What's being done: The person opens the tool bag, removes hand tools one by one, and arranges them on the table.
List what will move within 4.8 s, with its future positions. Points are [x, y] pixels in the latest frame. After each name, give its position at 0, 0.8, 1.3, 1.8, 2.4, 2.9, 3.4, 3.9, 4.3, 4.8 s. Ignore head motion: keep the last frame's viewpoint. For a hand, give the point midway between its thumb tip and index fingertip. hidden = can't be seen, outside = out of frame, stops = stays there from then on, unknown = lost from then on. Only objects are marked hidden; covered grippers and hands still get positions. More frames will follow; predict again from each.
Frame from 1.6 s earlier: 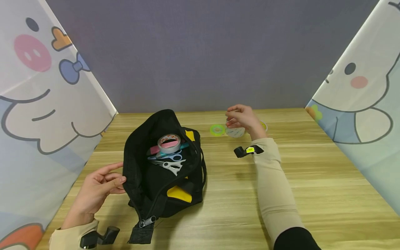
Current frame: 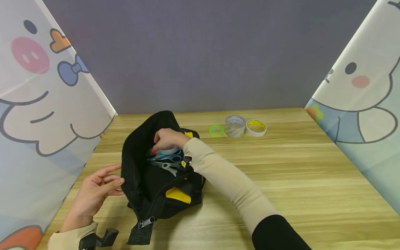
white tape roll with red-printed core: [168, 147] [165, 147] [163, 145] [161, 146] [157, 148] [157, 136] [174, 126] [194, 121] [217, 120] [245, 120]
right hand: [150, 147] [154, 155] [158, 146] [155, 144] [152, 141] [156, 125] [177, 117] [201, 114] [225, 115] [253, 116]

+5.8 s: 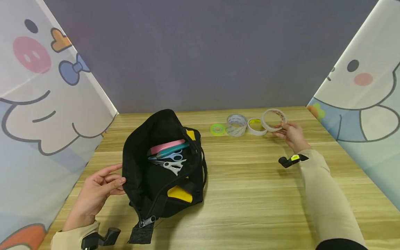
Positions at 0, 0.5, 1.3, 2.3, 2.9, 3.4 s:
white tape roll with red-printed core: [274, 120] [282, 122] [280, 126] stops
right hand: [283, 122] [291, 125] [287, 129] [278, 119] [240, 110] unknown

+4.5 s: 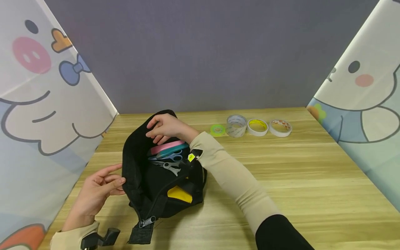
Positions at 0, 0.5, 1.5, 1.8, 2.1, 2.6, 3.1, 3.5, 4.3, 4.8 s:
white-handled scissors: [167, 166] [167, 166] [162, 164] [163, 168] [163, 169] [164, 169] [163, 164] [158, 159] [155, 141] [162, 132]
right hand: [144, 132] [151, 159] [164, 165] [162, 169] [162, 171] [164, 168] [161, 167] [155, 160] [153, 142] [161, 133]

